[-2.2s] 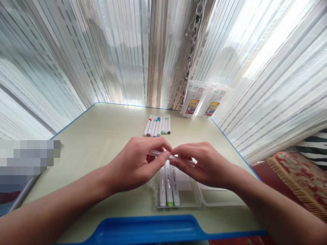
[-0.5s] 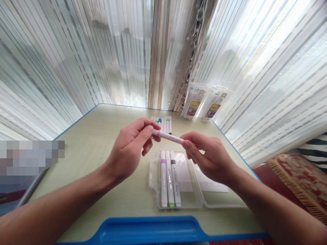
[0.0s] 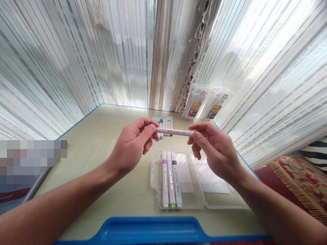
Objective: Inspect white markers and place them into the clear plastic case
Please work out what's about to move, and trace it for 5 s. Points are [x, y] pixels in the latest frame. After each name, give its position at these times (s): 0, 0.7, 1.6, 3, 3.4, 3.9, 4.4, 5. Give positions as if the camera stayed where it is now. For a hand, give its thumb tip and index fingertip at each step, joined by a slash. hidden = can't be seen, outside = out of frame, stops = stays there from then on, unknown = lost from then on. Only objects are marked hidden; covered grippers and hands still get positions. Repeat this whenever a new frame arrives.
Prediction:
white marker with pink end: [173, 132] [171, 130] [171, 125] [169, 123] [166, 121] [174, 132] [175, 129] [179, 128]
left hand: [157, 127]/[158, 129] [152, 126]/[157, 127] [150, 123]/[155, 123] [146, 121]/[151, 122] [143, 119]/[148, 121] [152, 123]/[156, 126] [155, 123]/[158, 126] [160, 131]/[161, 127]
right hand: [194, 133]/[189, 132] [193, 132]/[191, 130] [212, 127]/[209, 118] [241, 127]/[231, 120] [243, 128]/[233, 125] [210, 133]/[208, 117] [195, 138]/[194, 131] [199, 134]/[199, 126]

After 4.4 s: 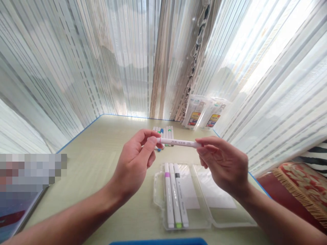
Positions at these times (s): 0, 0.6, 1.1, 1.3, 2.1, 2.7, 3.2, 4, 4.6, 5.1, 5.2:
white marker with pink end: [178, 142] [182, 141] [180, 140] [180, 140] [180, 138] [181, 145] [180, 145] [177, 142] [180, 148] [180, 156] [180, 155]
left hand: [158, 137]/[161, 139] [164, 144]/[165, 140] [163, 140]/[155, 137] [163, 139]/[155, 136] [159, 136]/[162, 132] [165, 142]/[163, 145] [164, 141]/[162, 144] [157, 136]/[163, 139] [174, 155]/[165, 150] [178, 160]/[176, 156] [177, 159]/[176, 154]
right hand: [198, 151]/[197, 143] [202, 146]/[202, 139] [202, 145]/[205, 141] [203, 145]/[206, 142] [200, 145]/[199, 135] [203, 144]/[200, 143] [197, 149]/[197, 144] [199, 147]/[197, 138] [193, 152]/[197, 147] [189, 161]/[188, 155] [190, 160]/[188, 154]

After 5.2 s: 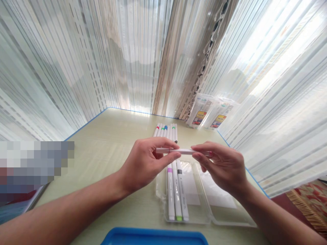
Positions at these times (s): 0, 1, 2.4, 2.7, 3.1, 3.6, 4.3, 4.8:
white marker with pink end: [184, 152] [182, 139] [183, 137] [181, 137] [179, 142] [179, 141] [185, 156] [189, 164]
left hand: [182, 155]/[181, 150] [171, 137]/[170, 137] [165, 132]/[169, 130] [168, 134]/[168, 130] [167, 131]/[166, 132] [171, 136]/[172, 132] [183, 162]/[187, 152] [187, 172]/[196, 164]
right hand: [194, 157]/[192, 151] [201, 146]/[199, 140] [200, 144]/[198, 144] [198, 145]/[195, 145] [191, 155]/[187, 153] [188, 157]/[191, 156] [185, 160]/[184, 156] [187, 159]/[185, 154]

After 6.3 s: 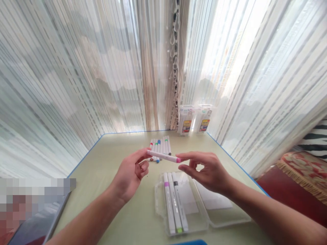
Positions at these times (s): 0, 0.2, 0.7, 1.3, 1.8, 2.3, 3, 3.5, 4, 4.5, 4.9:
white marker with pink end: [163, 156] [161, 159] [161, 167] [171, 169] [184, 170] [196, 196] [186, 200] [187, 203] [185, 202] stops
left hand: [148, 151]/[151, 150] [149, 154]/[153, 152] [153, 157]/[158, 155] [157, 155]/[156, 159] [174, 154]/[171, 158] [186, 168]/[184, 174] [177, 171]/[179, 175] [184, 175]/[180, 174] [178, 170]/[180, 175] [175, 172]/[180, 176] [176, 173]/[180, 174]
right hand: [181, 167]/[176, 159] [181, 166]/[177, 160] [181, 166]/[177, 161] [184, 167]/[178, 164] [202, 194]/[194, 183] [203, 227]/[199, 214] [192, 228]/[185, 212] [196, 221]/[187, 215] [192, 233]/[187, 215] [192, 235]/[188, 221] [190, 231]/[187, 222]

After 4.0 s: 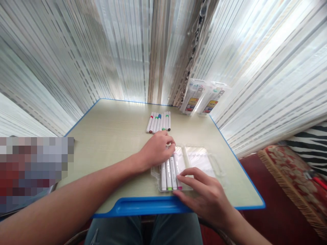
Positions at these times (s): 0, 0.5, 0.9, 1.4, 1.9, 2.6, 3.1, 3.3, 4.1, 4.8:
white marker with red band: [150, 122] [150, 122] [150, 122] [149, 119] [146, 121] [152, 114] [171, 125] [173, 129] [162, 123] [163, 124]
left hand: [174, 144]/[175, 149] [171, 146]/[175, 149] [172, 147]/[175, 148] [151, 122]/[151, 119] [144, 125]/[142, 126] [148, 118]/[148, 119] [163, 129]/[167, 128] [169, 137]/[173, 137] [166, 123]/[166, 124] [148, 121]/[150, 122]
right hand: [178, 191]/[177, 179] [178, 192]/[176, 183] [177, 190]/[176, 184] [188, 132]/[188, 139] [188, 120]/[187, 127] [183, 121]/[180, 117] [182, 121]/[180, 120] [183, 120]/[182, 114] [174, 132]/[172, 126] [176, 131]/[172, 124]

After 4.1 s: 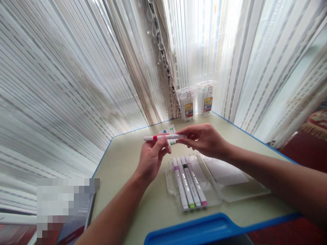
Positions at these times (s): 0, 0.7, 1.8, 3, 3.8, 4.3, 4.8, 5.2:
white marker with red band: [165, 137] [165, 138] [160, 141] [162, 141] [163, 141] [167, 153] [162, 141] [166, 146]
left hand: [167, 136]/[169, 137] [150, 141]/[152, 141] [139, 146]/[147, 143] [153, 146]/[153, 144] [147, 144]/[155, 144] [168, 155]/[161, 158] [146, 145]/[153, 143] [156, 147]/[158, 150]
right hand: [177, 142]/[175, 137] [178, 140]/[173, 135] [180, 141]/[177, 136] [179, 142]/[176, 136] [177, 141]/[176, 138] [175, 156]/[181, 149] [181, 134]/[174, 134] [177, 145]/[180, 143]

